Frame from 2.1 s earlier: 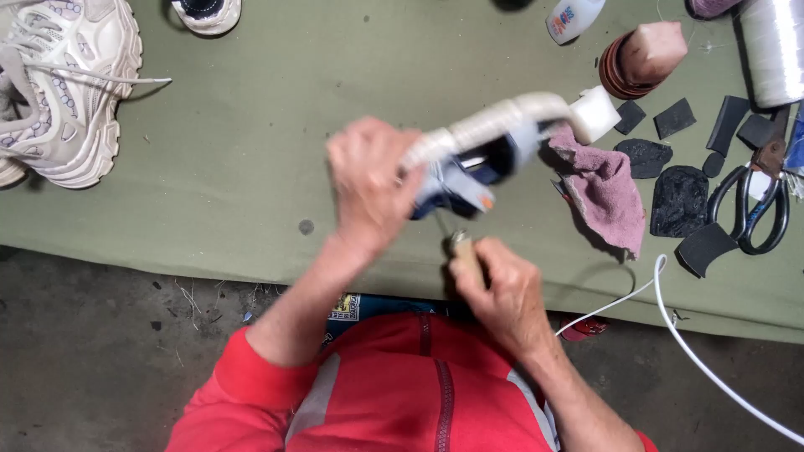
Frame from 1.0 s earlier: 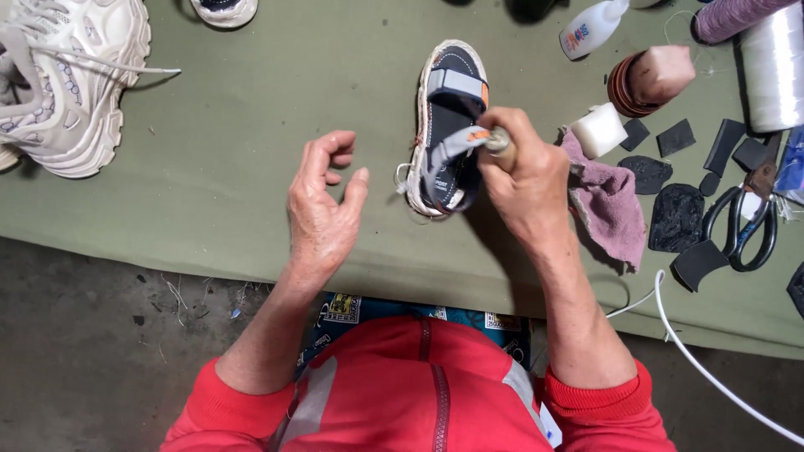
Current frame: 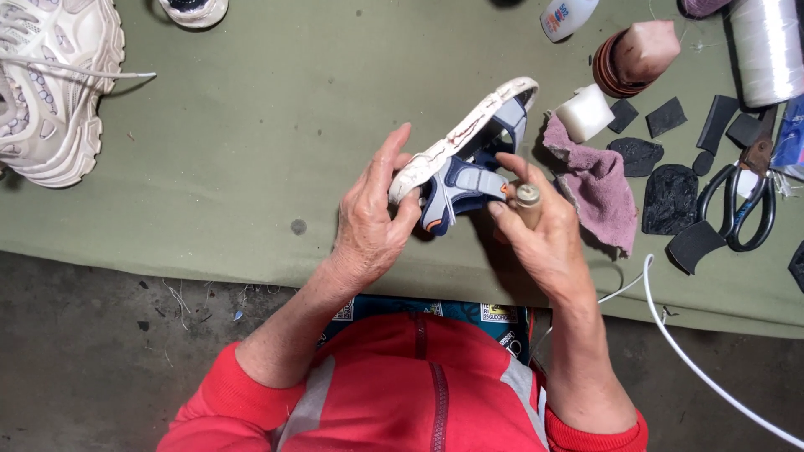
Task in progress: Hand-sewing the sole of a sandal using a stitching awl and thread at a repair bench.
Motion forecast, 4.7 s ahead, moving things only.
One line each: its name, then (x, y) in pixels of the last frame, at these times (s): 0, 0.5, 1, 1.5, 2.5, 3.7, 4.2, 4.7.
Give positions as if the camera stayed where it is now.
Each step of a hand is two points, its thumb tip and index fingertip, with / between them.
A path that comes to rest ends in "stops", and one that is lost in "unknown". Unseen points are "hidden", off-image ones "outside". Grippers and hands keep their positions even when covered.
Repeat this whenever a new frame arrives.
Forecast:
navy and grey child's sandal with white sole: (465, 157) (472, 164) (476, 171) (481, 171) (473, 173) (469, 174) (464, 172) (463, 174)
wooden-handled stitching awl: (528, 198) (519, 236) (570, 213) (492, 215) (615, 175) (692, 174) (693, 175) (700, 176)
length of white sewing thread: (437, 194) (471, 207) (484, 199) (466, 199) (484, 191) (522, 178) stops
left hand: (411, 192)/(404, 130) (425, 194)/(426, 138) (426, 191)/(431, 136) (431, 199)/(443, 144) (416, 196)/(429, 137) (397, 193)/(425, 165) (388, 189)/(418, 161) (387, 197)/(418, 169)
right hand: (493, 209)/(497, 158) (471, 221)/(485, 184) (518, 198)/(521, 198) (482, 200)/(486, 200) (556, 171)/(554, 173) (637, 152)/(639, 158) (642, 152)/(644, 155) (649, 147)/(655, 155)

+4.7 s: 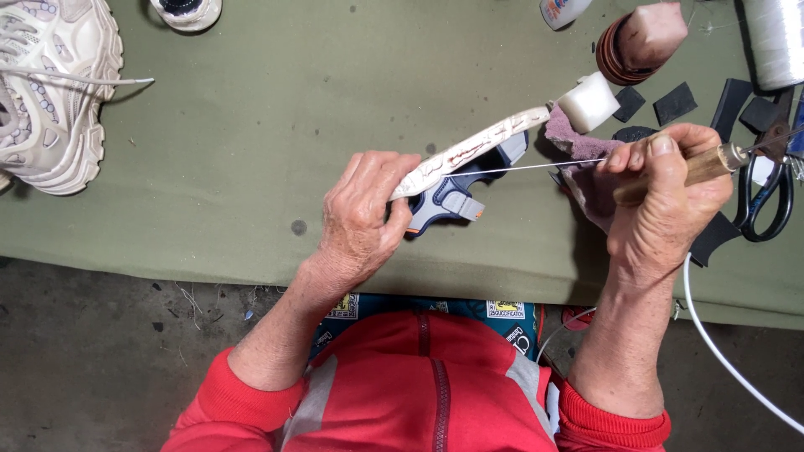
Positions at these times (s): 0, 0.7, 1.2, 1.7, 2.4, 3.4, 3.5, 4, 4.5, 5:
navy and grey child's sandal with white sole: (461, 167) (456, 162) (453, 155) (467, 163) (462, 170) (414, 178) (413, 175) (414, 172) stops
wooden-handled stitching awl: (711, 162) (722, 165) (687, 166) (497, 204) (512, 206) (525, 203) (515, 211) (504, 198) (505, 192) (498, 223)
length of white sewing thread: (524, 167) (522, 180) (520, 192) (453, 191) hidden hidden hidden (419, 167) stops
left hand: (384, 192)/(415, 163) (388, 194)/(409, 161) (401, 212)/(417, 166) (415, 201)/(424, 161) (409, 206)/(421, 169) (421, 204)/(408, 191) (420, 194)/(408, 189) (424, 198)/(413, 186) (421, 193)/(416, 177) (420, 195)/(418, 184)
right hand: (656, 133)/(663, 141) (654, 141)/(661, 145) (616, 145)/(623, 153) (466, 209)/(474, 195) (492, 217)/(489, 201) (487, 204)/(490, 194) (479, 212)/(491, 198) (473, 201)/(488, 183) (475, 194)/(486, 181) (499, 235)/(501, 201)

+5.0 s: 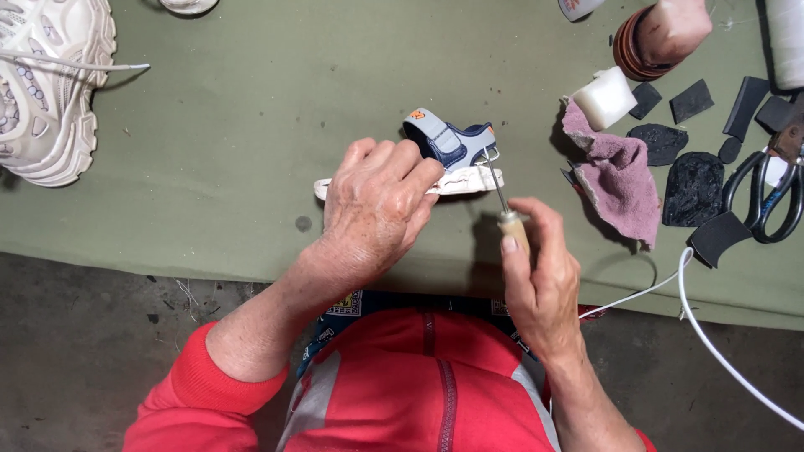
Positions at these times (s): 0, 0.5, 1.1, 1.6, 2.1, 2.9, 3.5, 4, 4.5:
wooden-handled stitching awl: (511, 226) (493, 260) (491, 262) (507, 263) (549, 174) (486, 157) (490, 158) (492, 156) (494, 191)
length of white sewing thread: (433, 168) (433, 168) hidden hidden hidden hidden hidden hidden (462, 166)
left hand: (430, 195)/(429, 183) (424, 184)/(426, 192) (426, 201)/(424, 201) (410, 173)/(429, 193) (443, 185)/(432, 205) (438, 190)/(429, 189) (438, 166)/(431, 183) (438, 171)/(426, 187) (409, 135)/(404, 169)
right hand: (512, 238)/(515, 203) (496, 269)/(494, 242) (494, 270)/(489, 246) (511, 273)/(503, 251) (518, 170)/(529, 161) (465, 170)/(482, 161) (468, 171)/(485, 161) (467, 172)/(483, 157) (474, 195)/(484, 186)

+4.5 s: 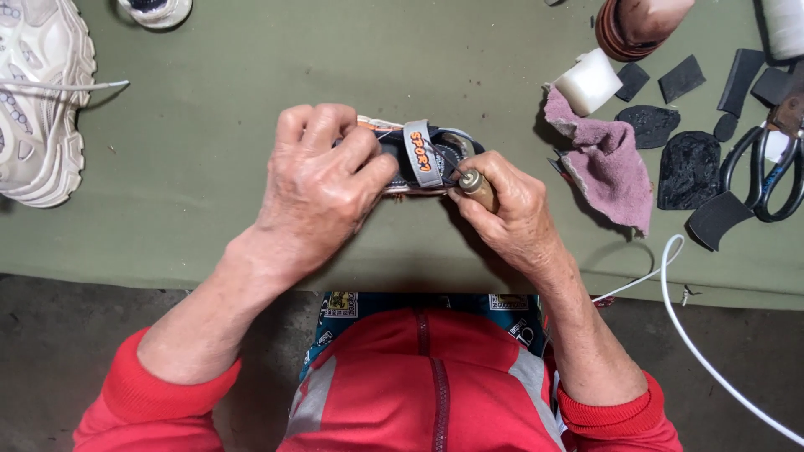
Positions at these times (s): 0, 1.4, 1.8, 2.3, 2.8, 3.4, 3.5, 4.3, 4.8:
navy and grey child's sandal with white sole: (402, 156) (376, 151) (377, 149) (381, 152) (402, 127) (404, 122) stops
wooden-handled stitching awl: (474, 185) (732, 162) (532, 223) (494, 231) (481, 229) (469, 213) (468, 212) (468, 207) (464, 200)
length of white sewing thread: (442, 161) (529, 166) (530, 142) stops
left hand: (374, 134)/(372, 169) (404, 158)/(390, 146) (383, 137)/(395, 121) (381, 188)/(404, 151) (404, 164)/(415, 136) stops
right hand: (454, 189)/(462, 180) (687, 148)/(706, 120) (509, 228)/(518, 201) (485, 238)/(493, 221) (478, 238)/(479, 209) (468, 218)/(467, 195) (466, 218)/(466, 195) (469, 211)/(461, 200) (456, 207)/(471, 189)

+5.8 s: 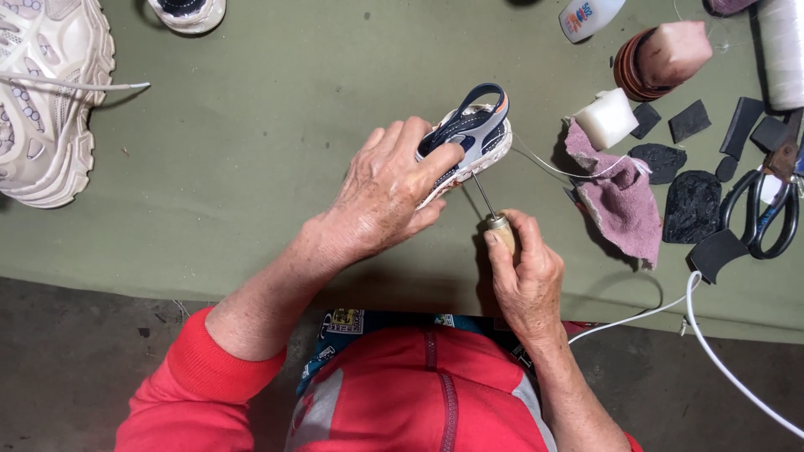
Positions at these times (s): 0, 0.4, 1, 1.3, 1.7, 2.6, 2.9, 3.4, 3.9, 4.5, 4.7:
navy and grey child's sandal with white sole: (442, 153) (440, 157) (438, 158) (439, 156) (440, 156) (450, 170) (450, 172) (449, 167) stops
left hand: (433, 206)/(455, 155) (434, 204)/(463, 170) (433, 194)/(463, 175) (432, 192)/(466, 173) (435, 191)/(471, 169) (447, 216)/(464, 176) (443, 216)/(459, 182) (442, 213)/(453, 189) (444, 209)/(459, 183) stops
right hand: (491, 233)/(501, 217) (486, 238)/(501, 219) (494, 234)/(490, 221) (489, 234)/(488, 219) (483, 230)/(502, 214) (502, 232)/(510, 218) (503, 232)/(513, 219) (499, 225)/(512, 213) (506, 228)/(501, 220) (506, 222)/(495, 227) (502, 221)/(499, 215)

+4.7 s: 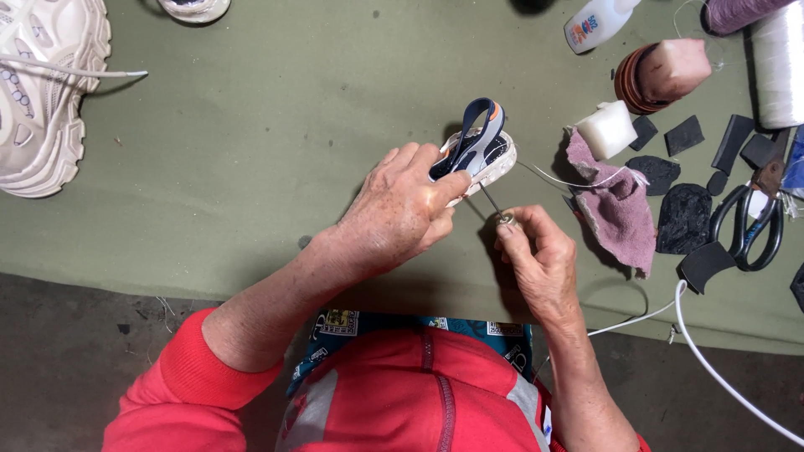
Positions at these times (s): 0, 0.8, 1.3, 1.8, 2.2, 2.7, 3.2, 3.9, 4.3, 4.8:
wooden-handled stitching awl: (506, 222) (504, 222) (502, 222) (502, 221) (497, 224) (498, 226) (518, 248) stops
length of white sewing thread: (575, 185) (575, 185) (575, 185) (575, 185) (575, 185) (575, 185) (567, 182) (576, 176) (575, 171) (531, 182)
left hand: (442, 211)/(460, 185) (445, 209)/(463, 179) (444, 209)/(461, 181) (448, 206)/(464, 183) (434, 198)/(457, 187) (439, 192)/(463, 184) (409, 195)/(448, 179) (430, 208)/(447, 168) (458, 187)/(456, 150) (566, 221)/(519, 184)
right hand: (502, 226)/(500, 220) (497, 224)/(503, 218) (488, 221)/(510, 217) (491, 221)/(511, 211) (492, 226)/(501, 213) (485, 228)/(503, 215) (599, 188)/(625, 170) (657, 174)/(657, 176) (631, 169)/(625, 177) (554, 180)/(549, 186)

